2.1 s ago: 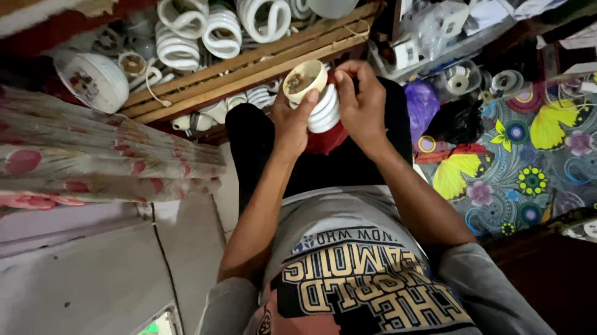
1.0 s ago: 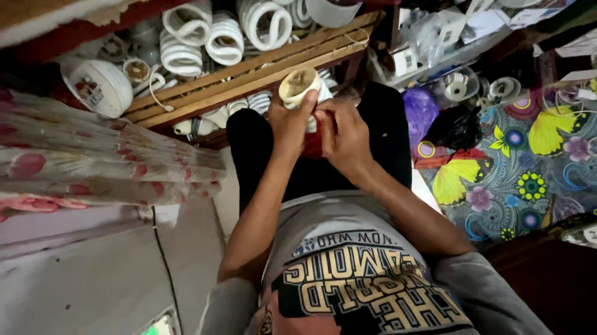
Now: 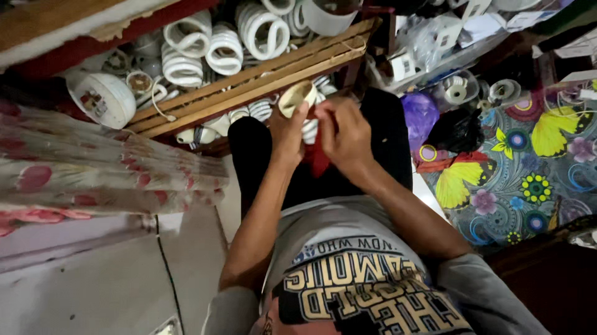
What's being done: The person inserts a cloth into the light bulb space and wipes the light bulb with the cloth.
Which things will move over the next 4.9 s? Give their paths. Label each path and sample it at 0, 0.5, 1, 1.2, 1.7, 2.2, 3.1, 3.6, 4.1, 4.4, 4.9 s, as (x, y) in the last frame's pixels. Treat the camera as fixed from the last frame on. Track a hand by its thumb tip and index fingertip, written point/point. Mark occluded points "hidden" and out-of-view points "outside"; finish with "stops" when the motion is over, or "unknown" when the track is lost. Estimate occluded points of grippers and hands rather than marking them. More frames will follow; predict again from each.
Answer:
white spiral light bulb with cream base: (304, 110) (303, 111) (302, 110) (304, 101) (300, 111) (298, 111) (297, 98) (298, 98) (301, 101) (302, 106) (300, 99)
left hand: (308, 97)/(295, 89) (312, 101)/(292, 90) (311, 103)/(290, 86) (311, 96)/(291, 81) (305, 101)/(289, 85) (308, 98)/(286, 84) (307, 90)/(283, 82) (302, 94)/(287, 82) (300, 95)/(292, 87) (306, 99)/(297, 85) (302, 96)/(291, 79)
right hand: (320, 111)/(319, 110) (325, 104)/(323, 102) (328, 110)/(325, 108) (313, 118)/(314, 118) (317, 97)/(315, 94) (321, 106)/(321, 104) (310, 117)/(310, 113) (310, 123)/(309, 119) (311, 127)/(311, 124) (327, 103)/(326, 102) (327, 101)/(323, 100)

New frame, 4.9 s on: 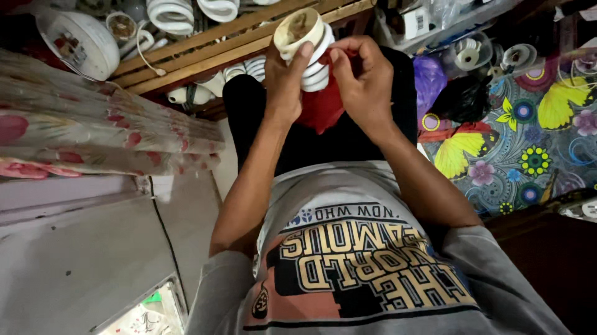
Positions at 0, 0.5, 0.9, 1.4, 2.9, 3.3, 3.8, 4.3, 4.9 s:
white spiral light bulb with cream base: (307, 49) (304, 47) (301, 49) (304, 54) (308, 42) (307, 44) (304, 45) (305, 39) (306, 31)
left hand: (309, 46)/(296, 25) (298, 44)/(296, 23) (310, 39)/(293, 23) (299, 50)/(299, 36) (308, 38)/(301, 19) (312, 41)/(303, 20) (313, 42)/(296, 20) (312, 43)/(292, 9) (316, 39)/(288, 3)
right hand: (339, 50)/(334, 49) (334, 54)/(330, 52) (329, 56)/(329, 50) (334, 53)/(332, 54) (333, 56)/(335, 53) (339, 49)/(339, 53) (336, 54)/(335, 53) (333, 65)/(334, 66) (339, 60)/(339, 63)

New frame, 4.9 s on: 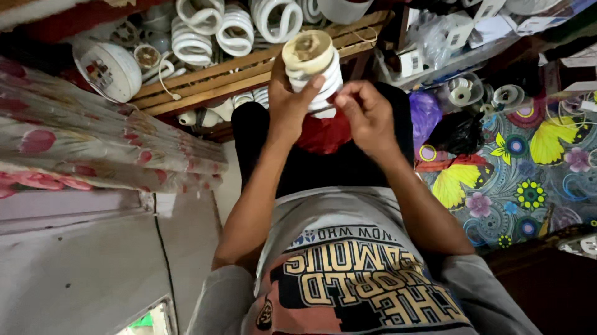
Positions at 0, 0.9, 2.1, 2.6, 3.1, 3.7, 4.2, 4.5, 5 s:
left hand: (322, 78)/(299, 48) (310, 56)/(294, 45) (307, 54)/(304, 44) (305, 48)/(296, 44) (299, 45)/(305, 45) (296, 48)/(308, 60) (289, 41)/(308, 43) (305, 45)/(318, 46) (307, 43)/(312, 45)
right hand: (341, 97)/(342, 99) (325, 106)/(326, 106) (338, 98)/(333, 102) (333, 99)/(326, 103) (334, 92)/(334, 99) (333, 99)/(330, 102) (335, 97)/(334, 96) (330, 106)/(331, 111) (323, 114)/(332, 95)

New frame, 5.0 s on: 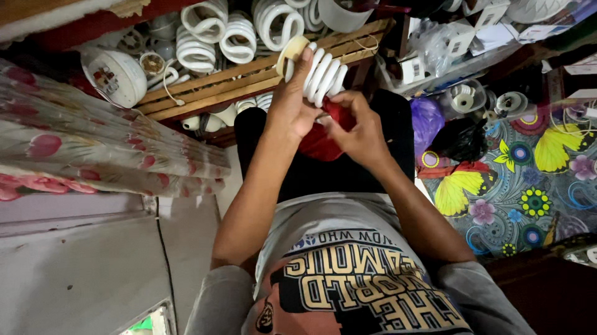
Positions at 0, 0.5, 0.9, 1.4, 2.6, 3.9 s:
white spiral light bulb with cream base: (313, 72) (312, 72) (313, 73) (317, 74) (312, 83) (301, 97)
red cloth: (323, 138) (323, 135) (319, 139) (323, 140) (338, 137) (316, 145)
left hand: (308, 51)/(314, 52) (309, 53)/(312, 52) (307, 51)/(314, 54) (305, 58)/(314, 63) (340, 74)/(299, 67) (306, 96)/(287, 74)
right hand: (324, 120)/(333, 101) (341, 108)/(334, 101) (334, 118)/(329, 109) (333, 110)/(328, 109) (352, 78)/(354, 82) (329, 117)/(327, 113)

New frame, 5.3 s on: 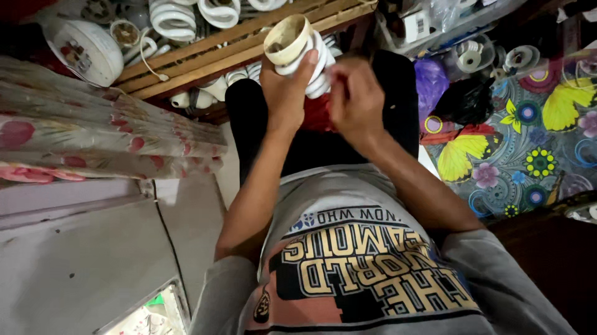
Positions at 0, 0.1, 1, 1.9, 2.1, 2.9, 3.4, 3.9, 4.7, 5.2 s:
white spiral light bulb with cream base: (301, 56) (308, 65) (297, 59) (303, 52) (297, 57) (306, 61) (305, 62) (301, 60) (304, 62) (309, 75)
red cloth: (317, 114) (332, 115) (314, 113) (321, 109) (315, 112) (320, 116) (319, 115) (319, 115) (319, 114) (323, 119)
left hand: (313, 53)/(290, 37) (314, 65)/(295, 43) (309, 56)/(291, 37) (313, 61)/(285, 30) (310, 53)/(287, 34) (326, 64)/(292, 37) (315, 48)/(296, 37) (318, 46)/(284, 30) (319, 55)/(288, 33) (320, 63)/(293, 44)
right hand: (344, 75)/(331, 75) (345, 50)/(338, 47) (325, 76)/(321, 71) (343, 46)/(339, 46) (326, 70)/(322, 68) (341, 74)/(335, 71) (332, 70)/(327, 65) (336, 66)/(330, 63) (338, 63)/(333, 60) (339, 66)/(335, 64)

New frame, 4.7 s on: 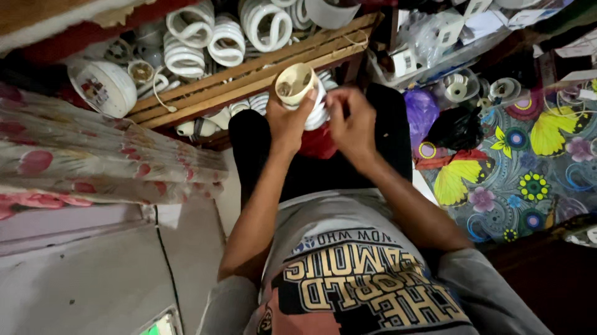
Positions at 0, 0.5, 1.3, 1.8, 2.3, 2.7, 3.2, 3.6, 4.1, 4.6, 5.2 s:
white spiral light bulb with cream base: (303, 96) (307, 107) (311, 93) (309, 101) (313, 95) (314, 105) (315, 102) (309, 99) (305, 97) (310, 101) (307, 106)
left hand: (317, 90)/(289, 71) (318, 97)/(293, 81) (320, 89)/(298, 73) (317, 91)/(293, 78) (319, 88)/(298, 72) (320, 96)/(302, 81) (322, 95)/(304, 78) (320, 86)/(301, 76) (316, 88)/(293, 73) (325, 89)/(303, 78) (314, 94)/(296, 82)
right hand: (333, 97)/(329, 95) (334, 100)/(331, 98) (341, 88)/(336, 87) (338, 89)/(333, 86) (343, 82)/(338, 79) (342, 93)/(340, 94) (347, 79)/(342, 77) (330, 105)/(326, 105) (322, 109)/(319, 109) (338, 92)/(334, 90) (335, 100)/(332, 100)

